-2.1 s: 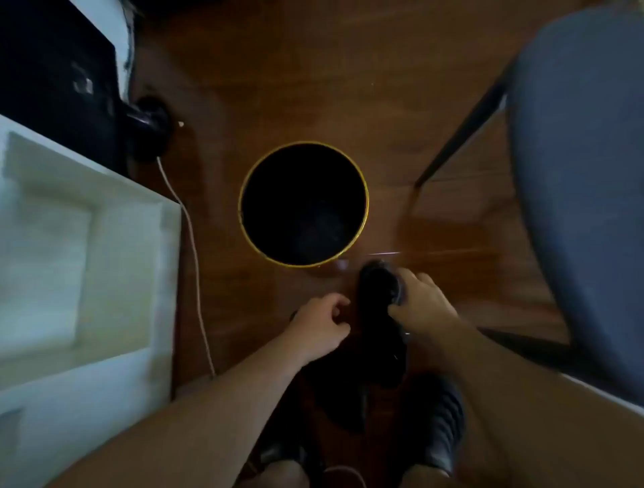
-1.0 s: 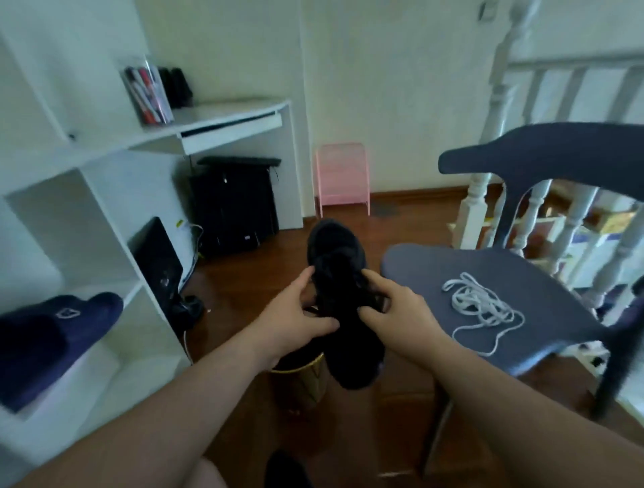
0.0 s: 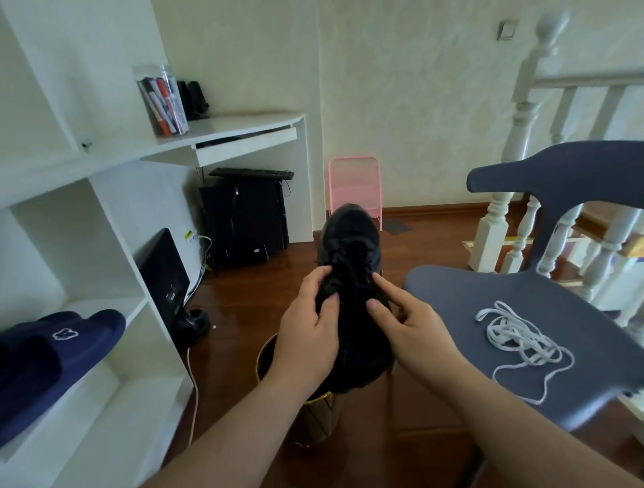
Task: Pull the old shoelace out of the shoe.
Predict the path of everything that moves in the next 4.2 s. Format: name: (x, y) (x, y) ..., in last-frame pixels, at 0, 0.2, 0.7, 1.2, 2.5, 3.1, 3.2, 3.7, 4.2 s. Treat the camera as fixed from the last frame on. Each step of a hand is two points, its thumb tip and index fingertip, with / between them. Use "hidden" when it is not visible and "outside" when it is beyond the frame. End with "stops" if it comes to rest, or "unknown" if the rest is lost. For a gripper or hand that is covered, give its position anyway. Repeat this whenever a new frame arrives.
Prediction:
black sneaker: (351, 297) (354, 298) (370, 302) (359, 310) (362, 323) (358, 338) stops
black shoelace: (352, 264) (352, 261) (370, 267) (369, 285) (373, 303) (393, 311) (399, 312) (408, 321) (397, 335)
left hand: (331, 289)/(333, 264) (325, 293)/(330, 267) (341, 305)/(359, 274) (324, 301)/(338, 276) (329, 317)/(344, 300) (326, 317)/(339, 305) (327, 317)/(338, 304) (331, 320)/(334, 299) (322, 319)/(332, 300)
right hand: (369, 301)/(370, 271) (365, 302)/(366, 274) (363, 291)/(365, 294) (395, 273)/(396, 272) (387, 326)/(401, 318) (447, 286)/(438, 289) (468, 283)/(456, 285) (398, 296)/(430, 332) (409, 296)/(397, 312)

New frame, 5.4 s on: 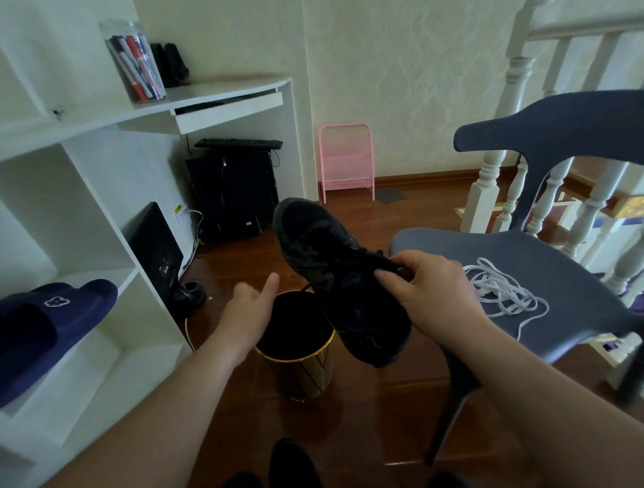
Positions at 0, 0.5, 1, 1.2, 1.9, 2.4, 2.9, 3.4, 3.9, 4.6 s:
black sneaker: (344, 282) (341, 315) (339, 316) (347, 327) (352, 306) (348, 318) (342, 318) (364, 290) (344, 290) (345, 327)
black shoelace: (332, 257) (348, 279) (329, 276) (323, 357) (318, 283) (325, 282) (347, 272) (321, 278) (340, 252) (345, 280)
left hand: (274, 271)/(266, 297) (348, 288)/(338, 280) (318, 271)/(319, 290) (338, 282)/(333, 304) (301, 272)/(304, 283) (336, 279)/(337, 288) (343, 281)/(341, 283) (283, 279)/(284, 289) (315, 272)/(310, 277) (334, 285)/(328, 304)
right hand: (378, 268)/(382, 267) (356, 289)/(364, 290) (360, 275)/(373, 287) (360, 282)/(381, 300) (372, 269)/(384, 285) (362, 276)/(379, 292) (353, 276)/(362, 290) (399, 259)/(411, 281) (376, 269)/(387, 290) (345, 284)/(348, 273)

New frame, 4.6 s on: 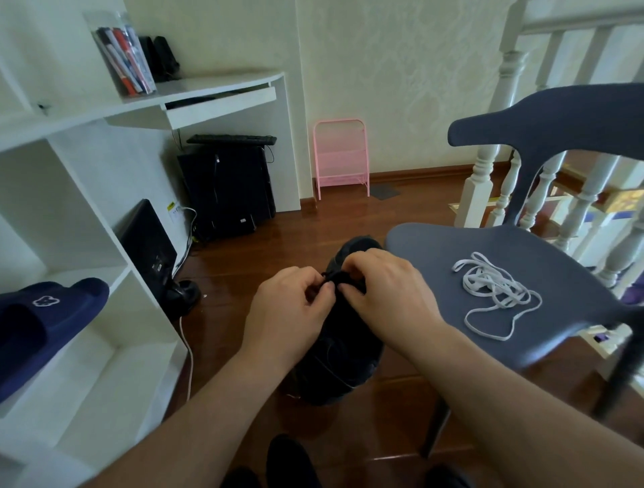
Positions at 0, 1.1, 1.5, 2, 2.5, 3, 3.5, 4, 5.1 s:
black sneaker: (340, 322) (343, 325) (340, 318) (341, 317) (334, 300) (348, 317) (341, 322) (346, 322) (330, 316)
black shoelace: (340, 275) (338, 277) (374, 263) (365, 261) (372, 285) (348, 270) (374, 272) (367, 273) (371, 265)
left hand: (329, 280)/(323, 299) (329, 282)/(321, 302) (318, 277)/(312, 298) (316, 276)/(310, 295) (300, 268)/(303, 277) (338, 281)/(338, 262) (322, 274)/(321, 285) (329, 276)/(325, 287) (310, 268)/(309, 280)
right hand: (340, 279)/(343, 268) (339, 281)/(347, 287) (384, 284)/(388, 272) (373, 259)/(374, 270) (404, 271)/(402, 241) (347, 273)/(348, 271) (379, 270)/(368, 257) (354, 269)/(361, 281) (402, 239)/(398, 257)

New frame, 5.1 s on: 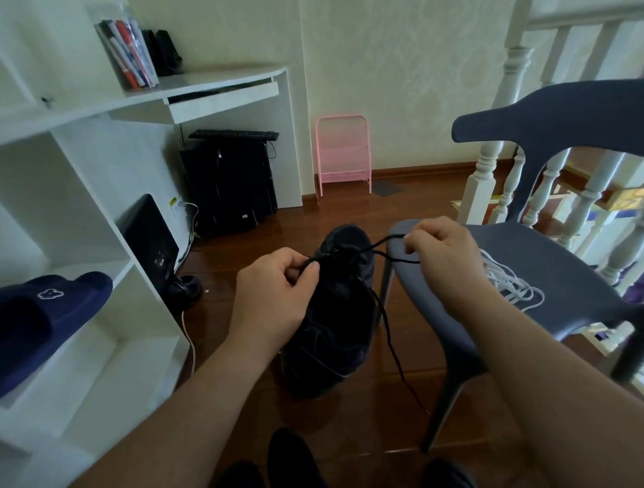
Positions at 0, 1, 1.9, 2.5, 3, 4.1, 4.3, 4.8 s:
black sneaker: (333, 310) (346, 329) (348, 267) (352, 261) (356, 257) (352, 295) (352, 300) (358, 296)
black shoelace: (374, 260) (392, 290) (366, 227) (370, 227) (372, 228) (337, 230) (332, 233) (318, 245)
left hand: (314, 262)/(312, 274) (331, 278)/(328, 290) (306, 255)/(306, 252) (304, 256)/(304, 252) (316, 256)/(316, 251) (336, 274)/(335, 267) (321, 263)/(328, 274) (348, 278)/(333, 294)
right hand: (406, 234)/(402, 252) (382, 246)/(386, 261) (385, 268)/(350, 260) (377, 263)/(370, 256) (361, 281)/(385, 271) (372, 258)/(369, 263) (372, 259)/(373, 262) (370, 258)/(381, 262)

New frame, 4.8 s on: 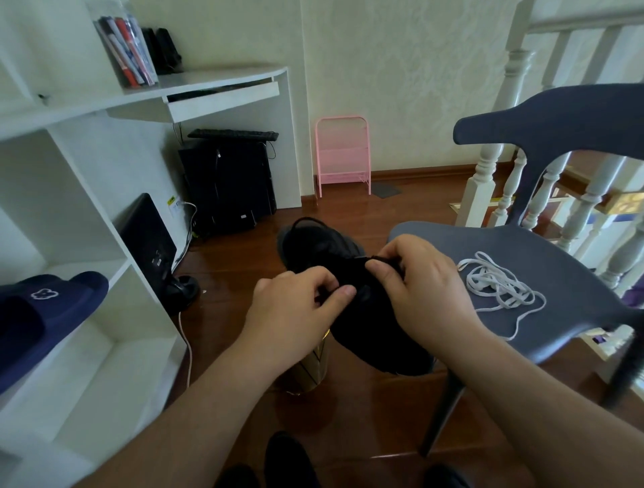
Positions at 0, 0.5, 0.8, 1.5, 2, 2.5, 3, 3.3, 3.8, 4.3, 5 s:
black sneaker: (360, 300) (360, 296) (357, 303) (357, 299) (353, 293) (356, 299) (351, 274) (390, 257) (344, 263) (346, 273) (347, 278)
black shoelace: (320, 247) (325, 266) (324, 270) (310, 271) (326, 268) (326, 273) (309, 264) (326, 254) (322, 238) (344, 240) (354, 247)
left hand: (350, 281)/(335, 297) (306, 245)/(321, 281) (339, 281)/(337, 272) (291, 255)/(298, 262) (332, 280)/(325, 280) (339, 275)/(333, 271) (276, 248)/(285, 268) (279, 245)/(287, 261) (324, 263)/(311, 267) (318, 257)/(305, 275) (315, 258)/(305, 276)
right hand: (372, 260)/(383, 265) (385, 252)/(390, 258) (373, 260)/(378, 264) (380, 266)/(372, 258) (382, 261)/(376, 252) (387, 263)/(378, 255) (401, 245)/(392, 235) (437, 234)/(433, 222) (386, 258)/(388, 251) (369, 271)/(370, 271) (382, 266)/(368, 256)

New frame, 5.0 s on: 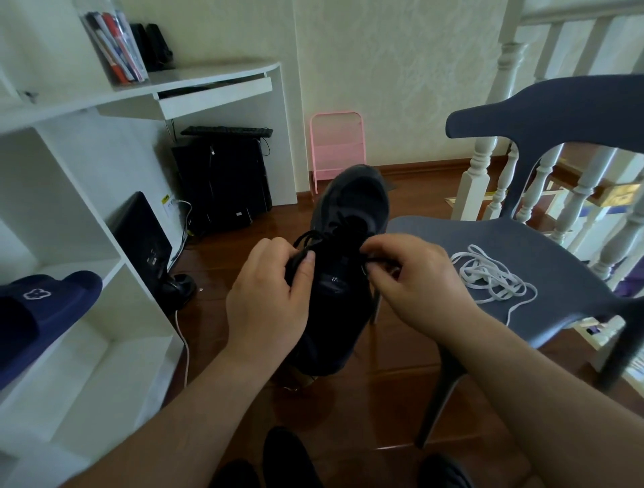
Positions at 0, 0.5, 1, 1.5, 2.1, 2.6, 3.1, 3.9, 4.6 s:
black sneaker: (337, 272) (336, 272) (331, 275) (323, 265) (323, 268) (332, 259) (326, 304) (330, 289) (325, 274)
black shoelace: (344, 241) (358, 254) (362, 267) (359, 260) (356, 269) (328, 219) (320, 259) (329, 252) (337, 244)
left hand: (305, 253)/(296, 271) (299, 253)/(290, 272) (301, 254)/(290, 271) (285, 246)/(276, 265) (288, 248)/(279, 268) (293, 248)/(287, 256) (318, 261)/(316, 253) (332, 260)/(323, 254) (341, 257)/(327, 245)
right hand: (372, 260)/(359, 250) (389, 266)/(392, 217) (367, 254)/(365, 257) (386, 248)/(383, 242) (381, 250)/(386, 258) (377, 240)/(379, 261) (345, 264)/(351, 280) (354, 254)/(359, 265) (357, 253)/(364, 262)

